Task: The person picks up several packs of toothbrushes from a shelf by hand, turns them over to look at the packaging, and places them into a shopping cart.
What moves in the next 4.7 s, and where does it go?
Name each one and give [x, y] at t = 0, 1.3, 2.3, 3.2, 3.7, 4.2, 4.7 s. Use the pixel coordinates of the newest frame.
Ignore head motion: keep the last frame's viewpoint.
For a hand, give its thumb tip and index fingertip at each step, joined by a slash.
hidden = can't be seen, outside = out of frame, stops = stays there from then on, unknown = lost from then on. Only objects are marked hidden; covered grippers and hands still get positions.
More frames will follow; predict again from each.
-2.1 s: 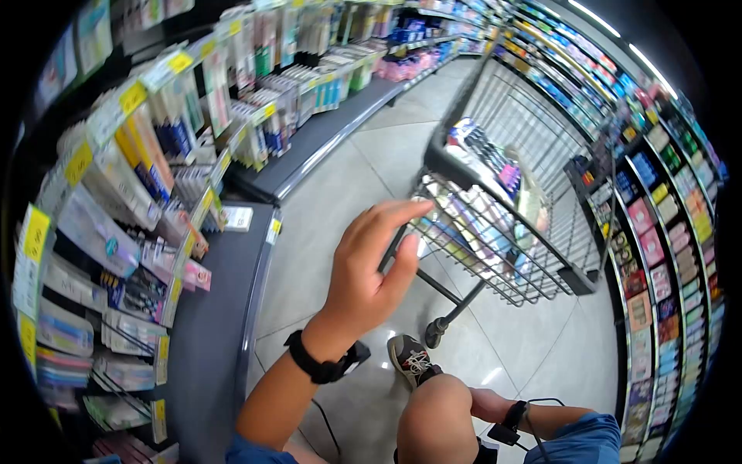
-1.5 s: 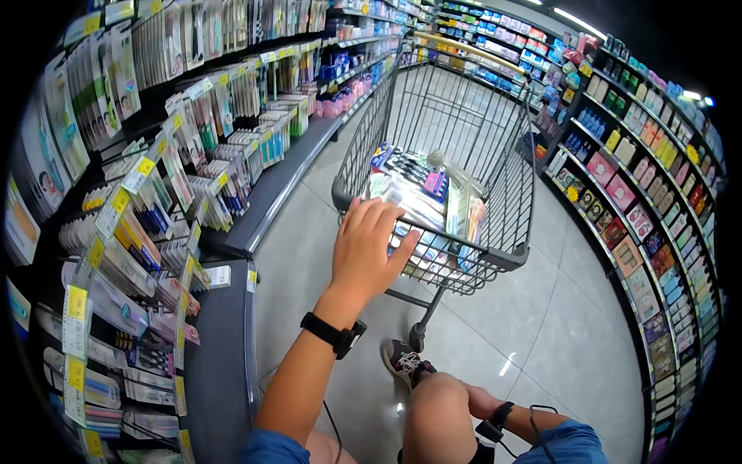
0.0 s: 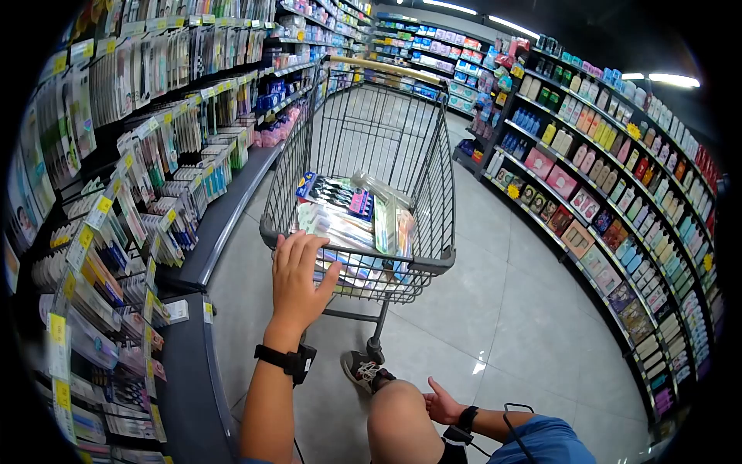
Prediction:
blue and pink four-pack of black toothbrushes: [336, 196] [336, 196] [339, 219] [337, 104] [162, 123] [178, 338] [194, 366]
gray wire shopping cart: [365, 186] [365, 183] [362, 206] [351, 211] [361, 233] [321, 267] [321, 267]
left hand: [335, 265]/[325, 243] [330, 265]/[320, 246] [377, 338]/[357, 301] [355, 310]/[338, 278] [341, 286]/[329, 251] [197, 365]/[208, 347] [209, 382]/[205, 376]
right hand: [430, 378]/[409, 400] [489, 153]/[488, 150] [322, 229]/[334, 199] [338, 87]/[346, 76] [167, 62]/[186, 13] [179, 333]/[169, 311] [197, 355]/[189, 344]

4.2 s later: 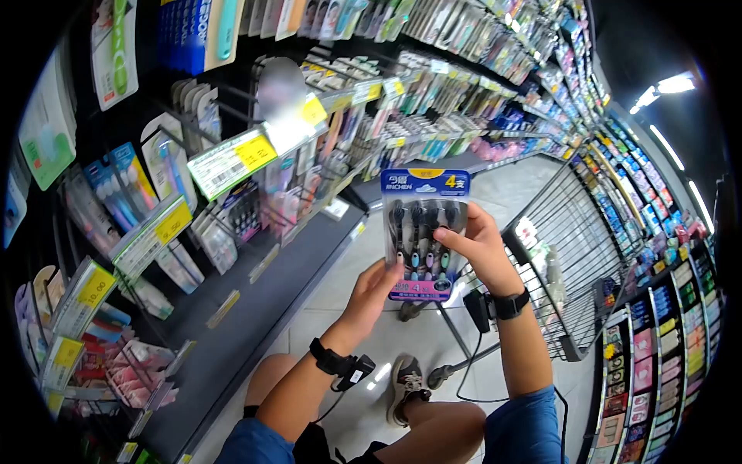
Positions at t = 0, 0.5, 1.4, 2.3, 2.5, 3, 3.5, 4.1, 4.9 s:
blue and pink four-pack of black toothbrushes: [424, 234] [345, 259] [291, 262] [290, 257] [290, 261] [303, 310] [297, 343] [278, 325] [290, 266]
left hand: [397, 264]/[411, 260] [342, 280]/[342, 273] [283, 270]/[287, 273] [287, 265]/[290, 270] [286, 269]/[289, 274] [299, 295]/[308, 303] [312, 313]/[324, 324] [274, 304]/[284, 313] [285, 271]/[283, 271]
right hand: [437, 233]/[439, 211] [357, 253]/[356, 240] [303, 250]/[308, 238] [308, 246]/[313, 234] [307, 249]/[310, 238] [315, 294]/[328, 294] [296, 319]/[315, 315] [292, 307]/[300, 307] [312, 244]/[307, 240]

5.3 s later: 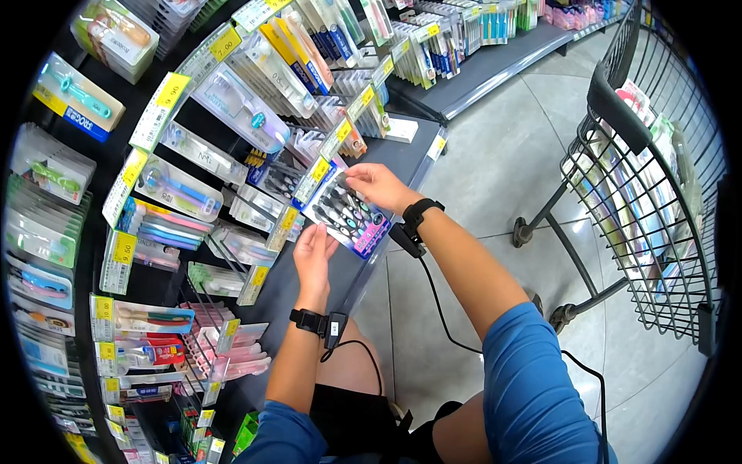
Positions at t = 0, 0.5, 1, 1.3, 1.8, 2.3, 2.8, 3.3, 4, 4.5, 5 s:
blue and pink four-pack of black toothbrushes: [343, 211] [337, 205] [333, 203] [327, 198] [340, 201] [335, 200] [329, 195] [327, 198] [312, 193] stops
left hand: [320, 226]/[327, 224] [314, 219]/[320, 218] [315, 217]/[317, 213] [312, 218]/[311, 214] [320, 215]/[318, 209] [337, 216]/[314, 195] [336, 218]/[312, 192] [333, 219]/[311, 195] [328, 224]/[308, 201] stops
right hand: [347, 184]/[342, 180] [338, 176]/[337, 171] [339, 172]/[336, 168] [337, 173]/[334, 168] [348, 169]/[347, 165] [349, 168]/[348, 166] [343, 163]/[341, 158] [343, 168]/[341, 163] [338, 177]/[335, 171] stops

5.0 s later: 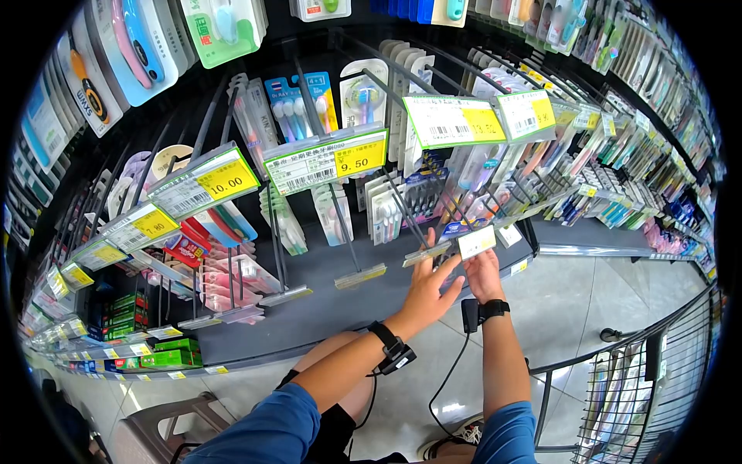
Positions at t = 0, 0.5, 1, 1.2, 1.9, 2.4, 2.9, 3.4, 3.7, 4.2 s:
blue and pink four-pack of black toothbrushes: [457, 241] [465, 260] [460, 247] [467, 252] [466, 277] [469, 277] [464, 271] [460, 263] [445, 241] [435, 206]
left hand: [459, 280]/[462, 253] [466, 288]/[465, 258] [459, 284]/[461, 255] [470, 294]/[474, 269] [475, 287]/[490, 268] [438, 257]/[468, 247] [442, 252]/[469, 237] [447, 256]/[471, 238] [431, 258]/[465, 250] [439, 271]/[443, 242]
right hand: [476, 244]/[474, 240] [485, 244]/[481, 240] [480, 243]/[476, 235] [487, 247]/[483, 243] [486, 250]/[479, 248] [491, 243]/[482, 245] [482, 236]/[479, 237] [481, 234]/[475, 230] [465, 220]/[462, 220] [453, 204]/[455, 203]

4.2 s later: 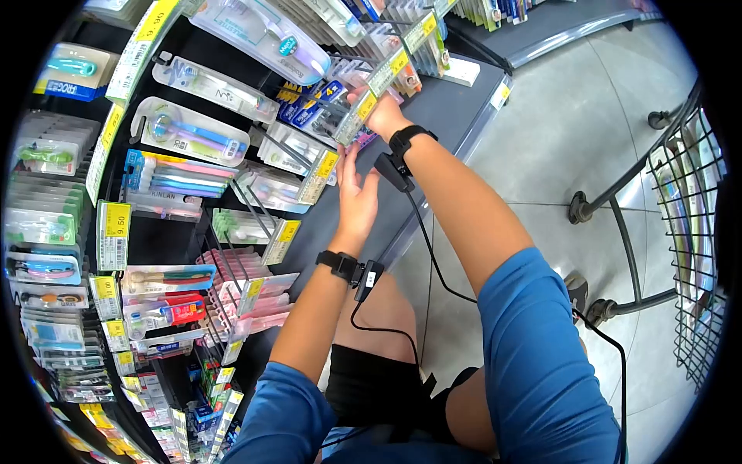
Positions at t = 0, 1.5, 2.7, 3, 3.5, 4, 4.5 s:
bunch of white and pale blue twin toothbrush packs: hidden hidden [714, 230] [714, 230] [714, 230] [714, 230] [713, 250]

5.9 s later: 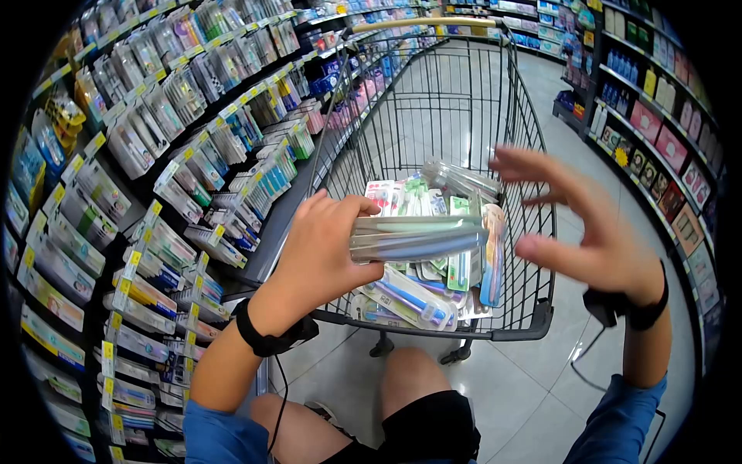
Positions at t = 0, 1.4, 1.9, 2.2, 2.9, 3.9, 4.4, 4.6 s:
bunch of white and pale blue twin toothbrush packs: [412, 238] [365, 165] [347, 162] [346, 159] [346, 158] [369, 193] [386, 208] [389, 206]
left hand: [374, 263]/[373, 213] [328, 243]/[298, 199] [315, 243]/[279, 206] [313, 244]/[293, 221] [296, 239]/[280, 220] [344, 252]/[305, 209] [358, 259]/[318, 209] [363, 269]/[337, 216]
right hand: [522, 256]/[508, 146] [344, 169]/[346, 160] [346, 174]/[332, 157] [343, 178]/[332, 157] [375, 131]/[360, 136] [352, 206]/[358, 182] [386, 191]/[397, 183] [389, 196]/[388, 192]

